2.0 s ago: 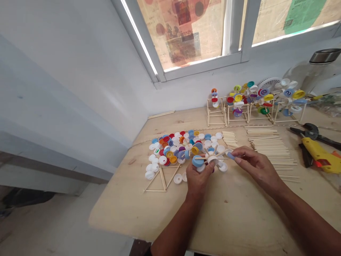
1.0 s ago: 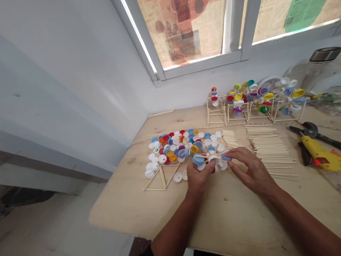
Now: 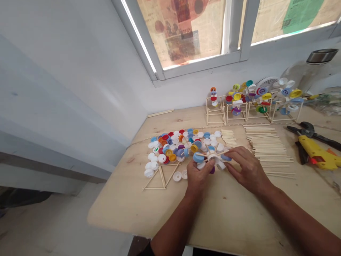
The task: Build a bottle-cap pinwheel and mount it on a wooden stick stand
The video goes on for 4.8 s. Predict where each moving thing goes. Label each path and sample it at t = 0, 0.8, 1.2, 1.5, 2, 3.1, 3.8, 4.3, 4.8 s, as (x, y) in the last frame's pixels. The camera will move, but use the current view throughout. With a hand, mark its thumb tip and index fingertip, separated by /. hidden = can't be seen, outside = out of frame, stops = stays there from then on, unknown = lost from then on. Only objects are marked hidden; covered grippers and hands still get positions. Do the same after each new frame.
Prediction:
bottle-cap pinwheel with stick spokes: (212, 156) (212, 157) (212, 157) (212, 157) (212, 157) (218, 158) (220, 158) (215, 157) (214, 158)
pale blue bottle cap: (226, 158) (226, 159) (226, 159) (226, 159) (226, 158) (231, 163) (232, 161) (226, 164) (224, 164)
left hand: (215, 159)/(210, 158) (215, 158)/(211, 160) (216, 158)/(211, 161) (216, 159)/(211, 160) (215, 159)/(210, 159) (222, 164)/(214, 159) (222, 166)/(218, 157) (216, 163)/(213, 157) (216, 162)/(212, 157)
right hand: (227, 162)/(223, 159) (226, 162)/(223, 162) (227, 163)/(223, 162) (227, 162)/(223, 162) (226, 164)/(223, 159) (232, 159)/(228, 159) (233, 155)/(229, 157) (228, 159)/(225, 160) (226, 161)/(223, 162)

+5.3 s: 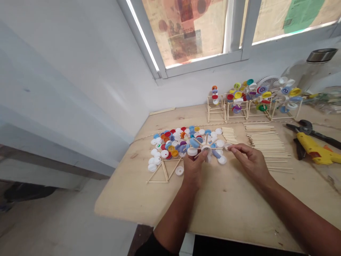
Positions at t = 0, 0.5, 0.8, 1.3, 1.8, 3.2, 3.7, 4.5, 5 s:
bottle-cap pinwheel with stick spokes: (205, 148) (197, 146) (195, 145) (191, 145) (186, 145) (203, 150) (211, 153) (213, 153) (215, 155)
pale blue bottle cap: (216, 154) (209, 150) (206, 149) (203, 149) (198, 146) (214, 155) (222, 161) (224, 162) (225, 164)
bright blue bottle cap: hidden hidden (211, 147) (211, 147) (211, 147) (229, 167) (231, 166) (237, 158) (238, 157)
left hand: (208, 151)/(204, 149) (197, 149)/(194, 146) (195, 148)/(192, 144) (191, 147)/(190, 145) (186, 146)/(183, 143) (204, 151)/(202, 149) (213, 155)/(208, 153) (214, 155)/(210, 154) (216, 158)/(213, 154)
right hand: (231, 149)/(228, 150) (275, 131)/(277, 113) (254, 187)/(252, 202) (264, 132)/(286, 114) (249, 141)/(247, 127) (233, 164)/(232, 164) (229, 169)/(229, 164) (236, 161)/(235, 155) (238, 160)/(237, 154)

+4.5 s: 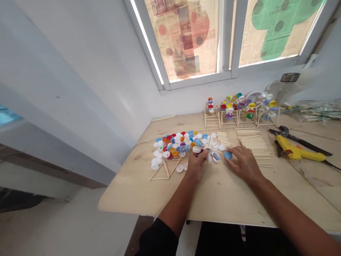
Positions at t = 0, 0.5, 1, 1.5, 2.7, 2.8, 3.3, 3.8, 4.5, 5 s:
bottle-cap pinwheel with stick spokes: (208, 149) (209, 150) (208, 151) (208, 151) (209, 150) (209, 151) (209, 151) (211, 152) (214, 147) (211, 147)
left hand: (208, 151)/(205, 151) (209, 153)/(207, 150) (209, 152)/(207, 149) (208, 152)/(205, 150) (209, 152)/(206, 151) (209, 152)/(206, 151) (211, 153)/(207, 151) (213, 154)/(209, 152) (215, 147)/(211, 145) (212, 149)/(210, 147)

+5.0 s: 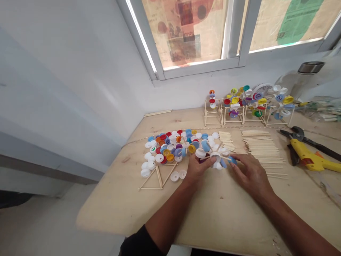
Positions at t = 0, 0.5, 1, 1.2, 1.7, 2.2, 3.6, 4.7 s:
yellow hot glue gun: (311, 156) (311, 156) (311, 156) (311, 156) (311, 156) (311, 156) hidden (256, 153)
right hand: (232, 165)/(231, 157) (231, 166)/(228, 159) (230, 167)/(227, 161) (232, 166)/(229, 160) (231, 167)/(228, 162) (241, 161)/(237, 156) unknown

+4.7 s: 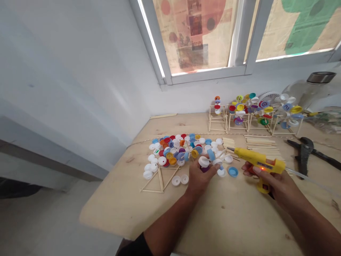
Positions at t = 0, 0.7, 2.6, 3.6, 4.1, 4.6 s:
yellow hot glue gun: (261, 163) (259, 168) hidden (253, 169) stops
right hand: (253, 168)/(247, 164) (250, 172)/(246, 176) unknown

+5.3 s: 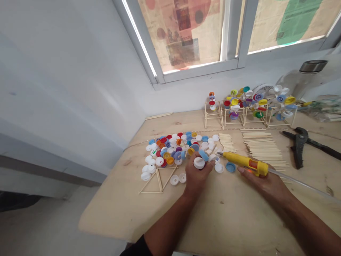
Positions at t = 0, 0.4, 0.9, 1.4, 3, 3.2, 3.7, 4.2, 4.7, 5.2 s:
yellow hot glue gun: (249, 164) (249, 162) (250, 162) (249, 163) (251, 161) (250, 162) (252, 160) (281, 156) (308, 153) (307, 154)
left hand: (214, 161)/(206, 163) (213, 160)/(206, 162) (213, 161)/(207, 162) (213, 161)/(206, 163) (213, 161)/(206, 160) (212, 160)/(205, 162) (211, 158)/(204, 158) stops

